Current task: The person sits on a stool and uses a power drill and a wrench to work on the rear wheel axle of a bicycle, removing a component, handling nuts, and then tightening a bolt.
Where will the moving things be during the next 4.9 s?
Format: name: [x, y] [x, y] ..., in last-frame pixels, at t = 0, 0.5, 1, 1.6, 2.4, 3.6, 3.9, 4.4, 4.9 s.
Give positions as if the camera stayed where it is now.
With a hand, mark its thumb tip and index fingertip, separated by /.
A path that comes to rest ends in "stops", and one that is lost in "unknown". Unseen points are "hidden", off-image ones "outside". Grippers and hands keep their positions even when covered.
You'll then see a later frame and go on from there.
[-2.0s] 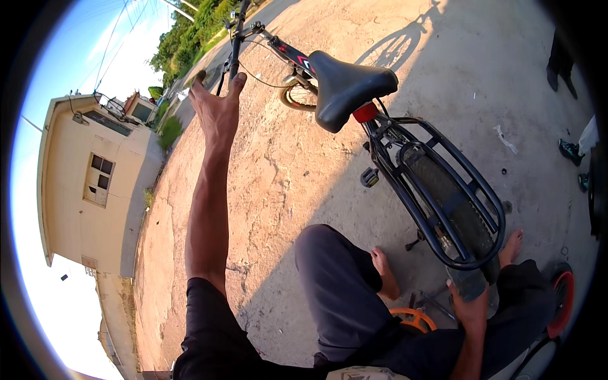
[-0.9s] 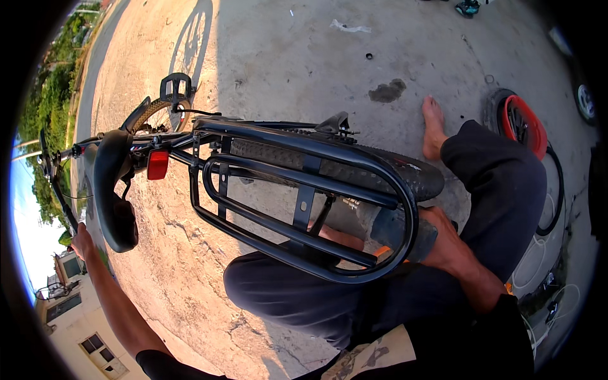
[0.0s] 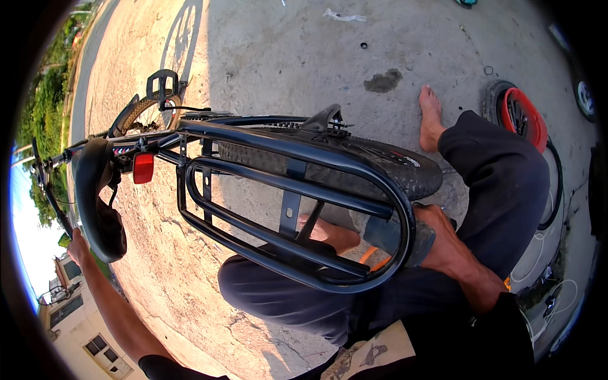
black bicycle with rear rack: [220, 171] [220, 171] [222, 164] [211, 202] [215, 201] [217, 239] [219, 238] [226, 253] [235, 223]
cordless power drill: [397, 237] [394, 238] [393, 236] [409, 253] [390, 214] [386, 230] stops
left hand: [76, 227]/[77, 240] [76, 225]/[73, 242] [95, 237]/[84, 244] [312, 251]/[288, 229] [332, 261]/[316, 250] [318, 314]/[295, 284] [311, 297]/[295, 280] [309, 304]/[294, 277] [303, 294]/[292, 276]
right hand: [389, 250]/[393, 218] [395, 240]/[395, 210] [395, 243]/[399, 216] [416, 252]/[413, 224] [386, 229]/[385, 213] [451, 89]/[457, 125] [460, 138]/[463, 162] [406, 214]/[410, 181] [390, 212]/[393, 187]

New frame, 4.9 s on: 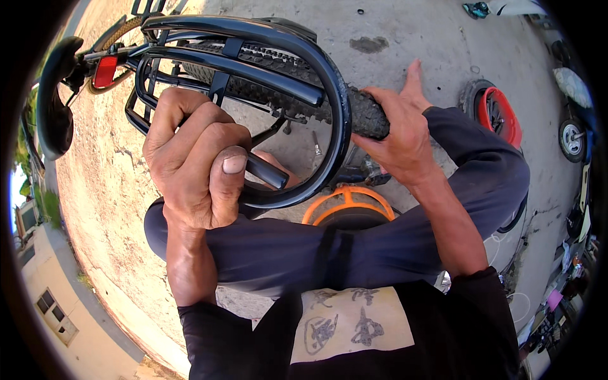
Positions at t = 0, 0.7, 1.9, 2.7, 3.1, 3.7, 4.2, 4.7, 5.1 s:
black bicycle with rear rack: [195, 71] [196, 64] [206, 50] [200, 63] [212, 51] [217, 51] [212, 45] [212, 43] [216, 33]
left hand: [249, 145]/[239, 135] [246, 146]/[235, 135] [254, 142]/[240, 130] [247, 138]/[239, 128] [244, 132]/[234, 127] [247, 125]/[237, 120] [245, 122]/[234, 123] [241, 152]/[233, 145] [248, 129]/[239, 127]
right hand: [356, 127]/[366, 92] [383, 181]/[390, 175] [350, 177]/[350, 167] [377, 127]/[387, 109] [373, 150]/[409, 98] [346, 119]/[359, 88] [346, 118]/[359, 88] [341, 131]/[353, 97] [345, 125]/[363, 85]

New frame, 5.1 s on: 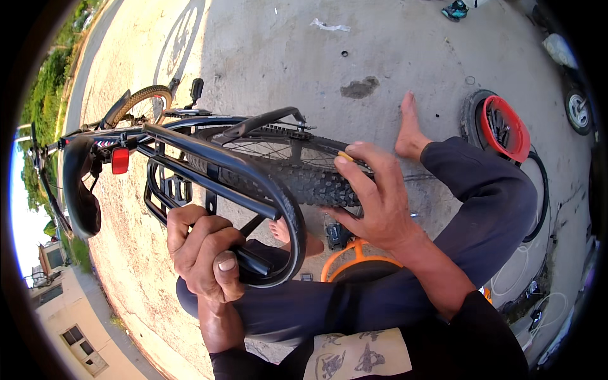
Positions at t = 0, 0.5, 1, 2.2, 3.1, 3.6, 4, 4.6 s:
black bicycle with rear rack: [195, 161] [209, 155] [196, 158] [182, 167] [186, 178] [180, 179] [204, 176] [221, 164]
cordless power drill: [340, 235] [353, 230] [358, 224] [380, 211] [369, 203] [397, 211] [404, 209] [390, 216]
left hand: [235, 250]/[235, 234] [260, 206]/[252, 193] [241, 170]/[239, 161] [245, 168]/[244, 166] [239, 159]/[238, 176] [245, 164]/[243, 175] [233, 168]/[239, 171] [224, 177]/[236, 175]
right hand: [335, 203]/[342, 167] [363, 240]/[350, 215] [361, 233]/[351, 209] [352, 225]/[355, 204] [353, 217]/[354, 191] [369, 225]/[369, 209] [374, 226]/[379, 212] [364, 232]/[370, 216]

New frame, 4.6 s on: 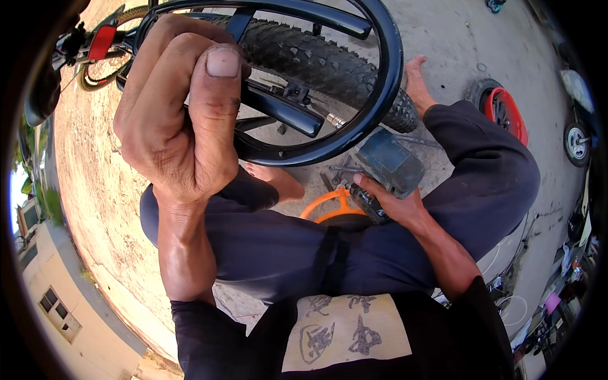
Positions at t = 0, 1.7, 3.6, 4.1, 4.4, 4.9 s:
black bicycle with rear rack: [219, 36] [214, 35] [178, 59] [174, 61] [169, 54] [156, 55]
cordless power drill: [387, 166] [384, 155] [371, 140] [368, 142] [373, 140] [373, 182]
left hand: [222, 42]/[231, 64] [223, 34]/[232, 50] [238, 33]/[247, 47] [249, 29]/[248, 51] [251, 33]/[251, 51] [310, 54]/[285, 62]
right hand: [356, 179]/[363, 164] [354, 164]/[361, 152] [353, 152]/[362, 122] [341, 150]/[347, 123] [353, 152]/[360, 132] [378, 186]/[375, 164]

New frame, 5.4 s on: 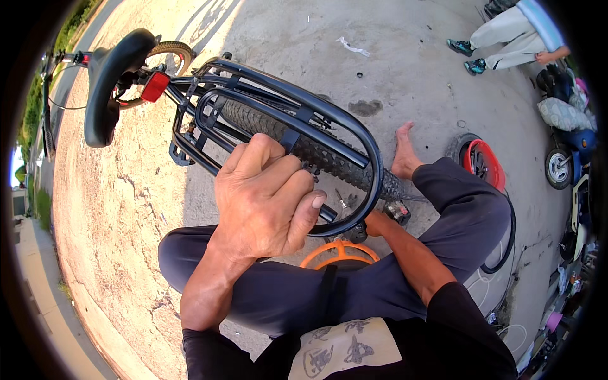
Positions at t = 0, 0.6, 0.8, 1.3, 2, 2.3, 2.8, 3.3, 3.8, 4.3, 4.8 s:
black bicycle with rear rack: [223, 109] [172, 120] [176, 127] [179, 131] [181, 123] [183, 118] [190, 114] [216, 107] [231, 109] [234, 109] [237, 108]
left hand: [318, 197]/[301, 192] [308, 216]/[288, 211] [314, 225]/[294, 217] [309, 228]/[290, 220] [307, 230]/[283, 223] [303, 230]/[282, 222] [296, 230]/[283, 216] [292, 225]/[279, 209] [286, 221]/[269, 208] [282, 225]/[269, 209] [281, 231]/[264, 214]
right hand: [370, 227]/[365, 214] [365, 152]/[367, 162] [378, 140]/[383, 159] [394, 127]/[399, 146] [385, 137]/[391, 153] [383, 146]/[389, 158] [384, 155]/[388, 160] [377, 172]/[377, 165] [347, 207]/[352, 172] [343, 208]/[351, 174] [340, 208]/[353, 181]

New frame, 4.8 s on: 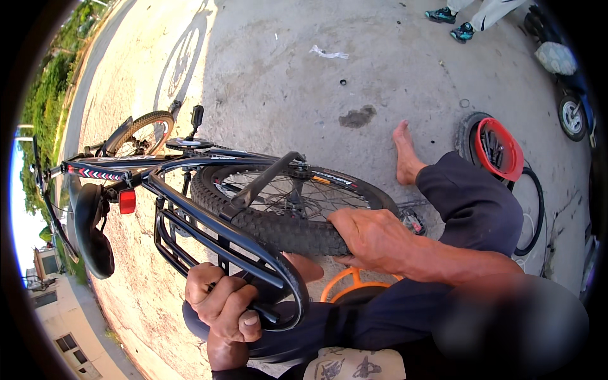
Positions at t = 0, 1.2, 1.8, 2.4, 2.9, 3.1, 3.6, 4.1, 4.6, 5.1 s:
black bicycle with rear rack: [201, 192] [211, 187] [209, 189] [212, 188] [205, 198] [185, 193] [187, 190] [171, 198] [170, 208] [182, 204]
left hand: [260, 308]/[251, 287] [254, 324]/[250, 298] [185, 293]/[190, 321] [185, 296]/[188, 319] [254, 325]/[275, 306] [273, 278]/[269, 250] [180, 221]/[193, 201] [179, 197]/[192, 191] [179, 214]/[185, 207] [162, 216]/[171, 211]
right hand: [335, 253]/[341, 226] [329, 265]/[336, 234] [334, 247]/[331, 231] [336, 251]/[327, 229] [353, 253]/[342, 194] [348, 237]/[334, 190] [309, 184]/[288, 149] [302, 227]/[259, 169] [301, 230]/[273, 180] [330, 223]/[296, 163]

